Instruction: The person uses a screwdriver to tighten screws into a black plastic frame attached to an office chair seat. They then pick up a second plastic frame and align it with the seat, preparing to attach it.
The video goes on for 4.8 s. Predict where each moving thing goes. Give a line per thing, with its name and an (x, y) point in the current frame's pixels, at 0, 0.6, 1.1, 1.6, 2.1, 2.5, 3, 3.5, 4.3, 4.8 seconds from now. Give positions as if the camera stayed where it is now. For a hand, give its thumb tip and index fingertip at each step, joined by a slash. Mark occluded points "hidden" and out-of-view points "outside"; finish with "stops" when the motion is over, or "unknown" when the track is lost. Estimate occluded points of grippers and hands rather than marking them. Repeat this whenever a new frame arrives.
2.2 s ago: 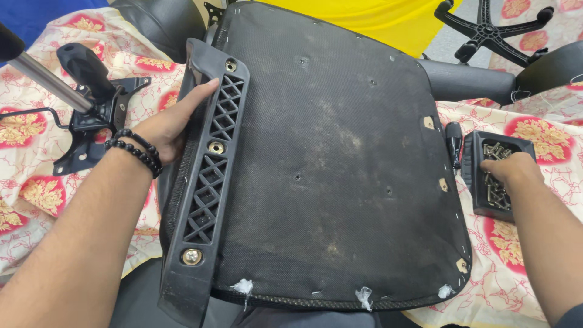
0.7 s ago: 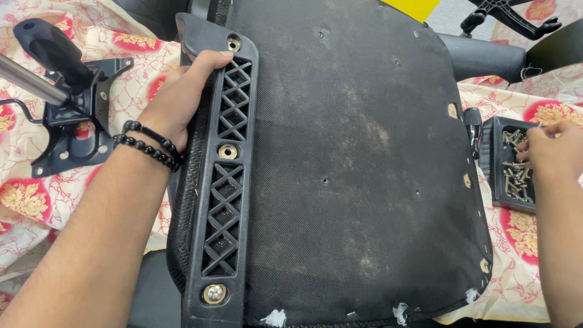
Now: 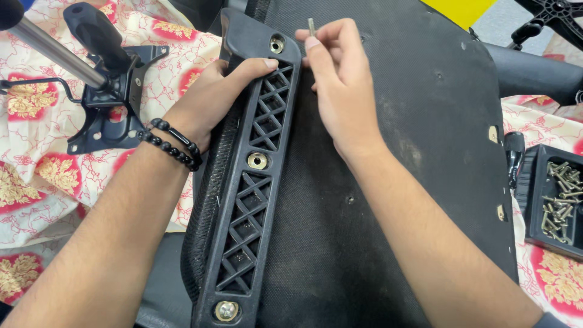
silver screw: (312, 27) (283, 30) (308, 99) (304, 158) (331, 159) (328, 163) (311, 177) (289, 169) (254, 162) (245, 171)
left hand: (271, 64)/(271, 73) (268, 59)/(270, 59) (254, 55)/(271, 72) (251, 95)/(260, 85) (252, 97)/(259, 87) (247, 93)/(264, 86) (251, 91)/(262, 88) (264, 103)/(264, 90) (265, 102)/(262, 94) (263, 100)/(261, 105)
right hand: (311, 40)/(310, 46) (287, 47)/(289, 42) (308, 119)/(307, 114) (312, 171)/(301, 161) (338, 174)/(327, 165) (337, 178)/(324, 167) (318, 185)/(309, 185) (296, 182)/(291, 166) (254, 166)/(249, 154) (262, 177)/(242, 159)

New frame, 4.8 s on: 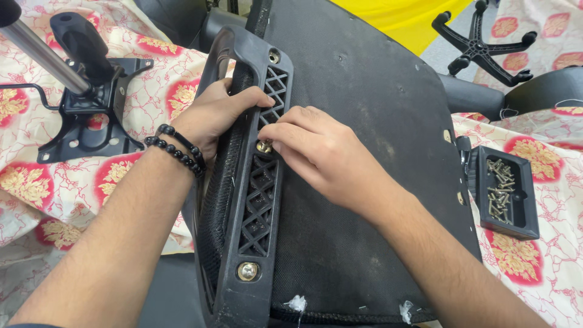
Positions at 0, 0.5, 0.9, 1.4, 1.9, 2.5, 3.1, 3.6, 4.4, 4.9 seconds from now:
silver screw: (264, 145) (257, 144) (251, 143) (259, 153) (257, 151) hidden hidden (271, 156) (281, 159) (287, 161)
black plastic lattice armrest frame: (253, 167) (253, 166) (255, 165) (258, 168) (254, 166) (251, 169) (244, 173) (243, 172) (242, 172) (226, 168)
right hand: (277, 151)/(263, 135) (248, 145)/(267, 141) (252, 152)/(271, 138) (270, 158)/(277, 147) (262, 155)/(279, 146) (257, 156)/(272, 147) (258, 162)/(280, 151) (259, 164)/(272, 148) (258, 159)/(272, 153) (469, 108)/(460, 121)

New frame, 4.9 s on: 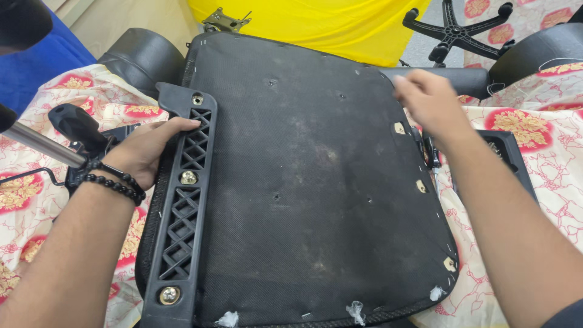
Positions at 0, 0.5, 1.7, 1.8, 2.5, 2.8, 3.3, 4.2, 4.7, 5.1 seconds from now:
silver screw: (188, 178) (188, 178) (188, 178) (188, 178) (198, 171) (187, 171) (197, 171) (211, 172) stops
short black-handled screwdriver: (424, 149) (417, 147) (264, 87) (256, 86) (210, 90) (170, 91) (195, 90) (258, 82) hidden hidden
black plastic lattice armrest frame: (182, 195) (184, 194) (208, 187) (209, 186) (214, 187) (211, 187) (212, 188) (214, 186) (213, 190) (209, 192)
left hand: (194, 125)/(197, 130) (196, 125)/(199, 134) (212, 118)/(216, 126) (212, 118)/(215, 128) (212, 116)/(214, 131) (209, 113)/(214, 128) (212, 113)/(218, 127) (213, 115)/(216, 125) (219, 121)/(223, 130) (216, 122)/(222, 129)
right hand: (399, 84)/(398, 97) (422, 164)/(427, 159) (259, 95)/(269, 84) (253, 95)/(263, 80) (186, 98)/(207, 86) (201, 89)/(200, 76) (208, 105)/(210, 79) (253, 78)/(269, 73) (435, 142)/(446, 150) (433, 161)/(452, 169)

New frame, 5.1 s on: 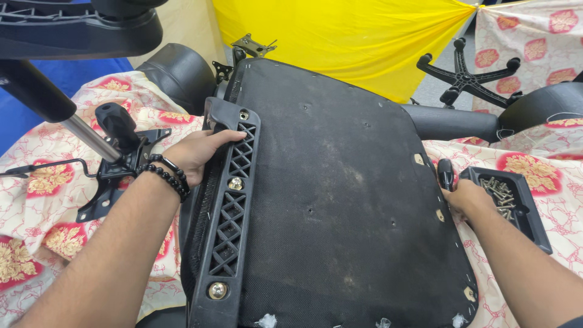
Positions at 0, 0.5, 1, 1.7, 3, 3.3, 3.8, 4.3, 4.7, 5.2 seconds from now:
long black-handled screwdriver: (448, 187) (439, 154) (312, 140) (337, 99) (332, 90) (295, 70) (284, 79) (275, 70) (289, 70) (277, 85)
right hand: (440, 190)/(458, 200) (437, 151)/(454, 148) (337, 110)/(326, 118) (354, 79)/(353, 79) (340, 62)/(345, 55) (303, 65)/(266, 48) (256, 90)/(251, 79) (275, 57)/(234, 39) (294, 57)/(257, 55) (274, 83)/(257, 67)

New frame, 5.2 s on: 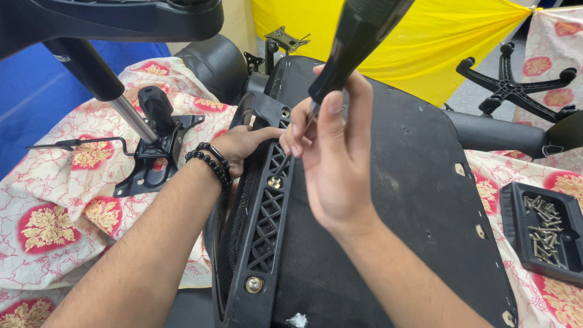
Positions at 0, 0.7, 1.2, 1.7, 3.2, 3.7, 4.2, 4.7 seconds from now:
long black-handled screwdriver: (322, 91) (362, 85) (360, 88) (331, 84) (356, 97) (347, 90) stops
right hand: (341, 95)/(321, 77) (407, 55)/(371, 20) (339, 87)/(346, 86) (345, 80)/(334, 59) (389, 96)/(345, 71) (370, 98)/(338, 75) (364, 94)/(344, 81) (357, 88)/(348, 85)

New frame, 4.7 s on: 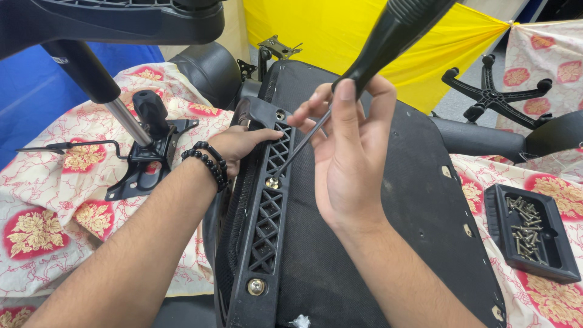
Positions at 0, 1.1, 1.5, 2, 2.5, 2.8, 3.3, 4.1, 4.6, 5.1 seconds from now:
long black-handled screwdriver: (346, 87) (353, 92) (345, 87) (343, 85) (335, 85) (338, 84) (335, 87) (340, 86) (330, 85) (347, 86)
right hand: (352, 86)/(343, 84) (383, 87)/(342, 55) (371, 78)/(336, 62) (371, 78)/(338, 64) (359, 73)/(333, 73) (368, 78)/(332, 62) (358, 81)/(331, 73) (370, 79)/(337, 71) (338, 79)/(331, 74) (347, 70)/(336, 74)

